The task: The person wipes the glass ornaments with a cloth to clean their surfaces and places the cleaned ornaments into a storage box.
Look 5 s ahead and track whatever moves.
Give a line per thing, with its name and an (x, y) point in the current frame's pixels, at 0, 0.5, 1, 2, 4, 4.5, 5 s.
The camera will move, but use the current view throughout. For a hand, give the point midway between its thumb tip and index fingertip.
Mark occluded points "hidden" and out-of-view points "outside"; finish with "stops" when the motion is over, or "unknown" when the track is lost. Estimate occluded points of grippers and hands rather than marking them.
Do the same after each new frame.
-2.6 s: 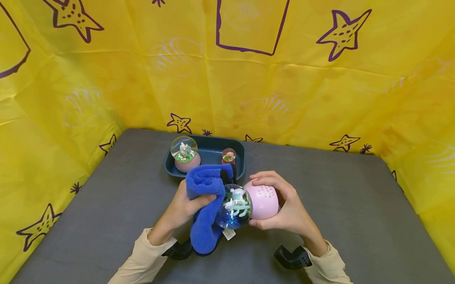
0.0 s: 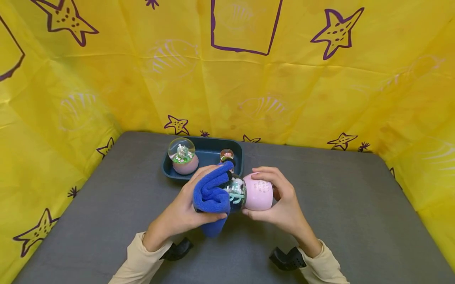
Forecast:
blue microfiber cloth: (211, 196) (200, 200) (204, 203) (207, 199) hidden (201, 215) (202, 215)
large snow globe with pink base: (243, 193) (243, 197) (248, 192) (240, 194) (244, 216) (244, 207) (246, 205)
left hand: (221, 191) (207, 182) (211, 188) (214, 185) unknown
right hand: (246, 197) (245, 198) (249, 189) (244, 197) (248, 216) (250, 208) (253, 204)

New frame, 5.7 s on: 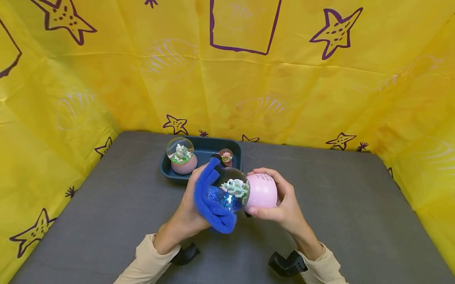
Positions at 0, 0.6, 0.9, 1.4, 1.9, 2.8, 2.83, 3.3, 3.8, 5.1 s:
blue microfiber cloth: (208, 202) (214, 206) (211, 201) (208, 194) (215, 200) (214, 209) (213, 209) (205, 219) (200, 221) (211, 197)
large snow globe with pink base: (245, 191) (246, 193) (242, 191) (239, 189) (237, 196) (240, 204) (240, 204) (240, 215) (241, 211) (248, 186)
left hand: (215, 192) (214, 194) (216, 191) (219, 186) (225, 191) (226, 196) (226, 196) (221, 203) (210, 207) (221, 186)
right hand: (249, 192) (250, 187) (246, 187) (243, 192) (239, 199) (236, 209) (237, 210) (244, 217) (249, 210) (244, 188)

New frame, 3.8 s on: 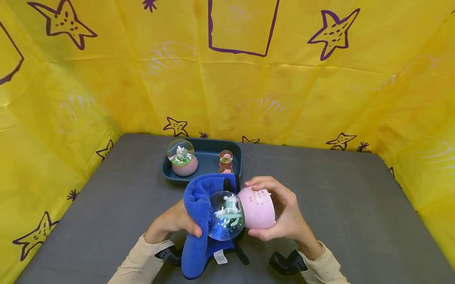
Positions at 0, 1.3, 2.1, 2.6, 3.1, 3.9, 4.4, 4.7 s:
blue microfiber cloth: (200, 222) (212, 198) (220, 204) (196, 183) (187, 176) (215, 209) (202, 194) (208, 202)
large snow globe with pink base: (241, 212) (248, 187) (246, 198) (251, 190) (254, 196) (249, 204) (247, 202) (250, 199)
left hand: (210, 208) (221, 188) (228, 195) (195, 172) (182, 165) (222, 192) (203, 175) (213, 185)
right hand: (249, 211) (244, 189) (239, 197) (256, 189) (260, 188) (248, 200) (254, 200) (255, 195)

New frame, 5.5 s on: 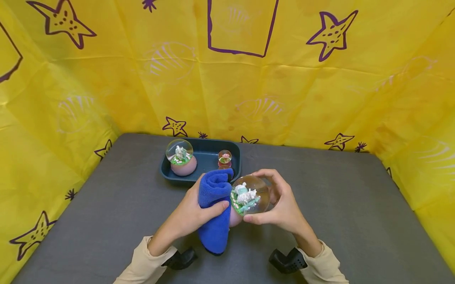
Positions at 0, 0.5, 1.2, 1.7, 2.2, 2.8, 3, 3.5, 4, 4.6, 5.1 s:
blue microfiber cloth: (215, 208) (210, 203) (206, 202) (205, 197) (212, 203) (212, 204) (209, 203) (212, 211) (205, 216) (202, 218) (203, 209)
large snow globe with pink base: (244, 201) (247, 199) (242, 189) (240, 195) (243, 198) (240, 204) (239, 206) (242, 207) (242, 215) (244, 216) (245, 208)
left hand: (221, 188) (212, 181) (208, 177) (209, 178) (222, 193) (219, 192) (215, 187) (223, 199) (219, 198) (211, 206) (210, 188)
right hand: (247, 198) (251, 196) (250, 180) (246, 185) (243, 190) (236, 203) (235, 206) (239, 205) (242, 213) (246, 209) (251, 202)

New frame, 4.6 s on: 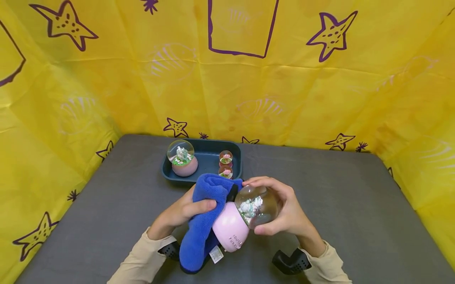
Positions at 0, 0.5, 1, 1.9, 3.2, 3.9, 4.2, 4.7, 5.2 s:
blue microfiber cloth: (203, 218) (205, 209) (206, 206) (208, 202) (207, 199) (203, 192) (216, 195) (210, 198) (215, 202)
large snow globe with pink base: (245, 216) (247, 208) (254, 196) (252, 193) (251, 193) (252, 186) (251, 183) (251, 185) (257, 176)
left hand: (212, 206) (212, 189) unknown
right hand: (248, 209) (252, 202) (264, 191) (262, 180) (259, 181) (262, 177) (260, 177) stops

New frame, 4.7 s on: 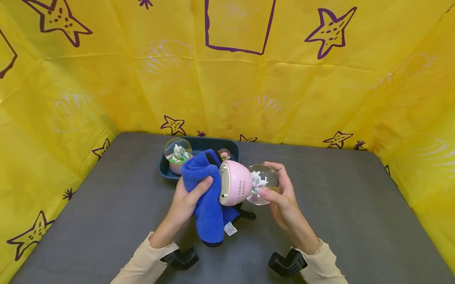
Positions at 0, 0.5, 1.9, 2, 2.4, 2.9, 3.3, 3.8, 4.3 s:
blue microfiber cloth: (207, 197) (213, 201) (190, 199) (193, 206) (201, 214) (207, 220) (208, 220) (212, 223) (217, 224)
large snow globe with pink base: (249, 184) (255, 175) (233, 155) (227, 154) (212, 153) (205, 159) stops
left hand: (205, 171) (206, 175) (193, 181) (197, 188) (210, 204) (217, 213) (219, 215) (221, 217) (226, 219)
right hand: (259, 178) (257, 179) (233, 153) (227, 152) (211, 149) (201, 155) (199, 156) (198, 155) (202, 151)

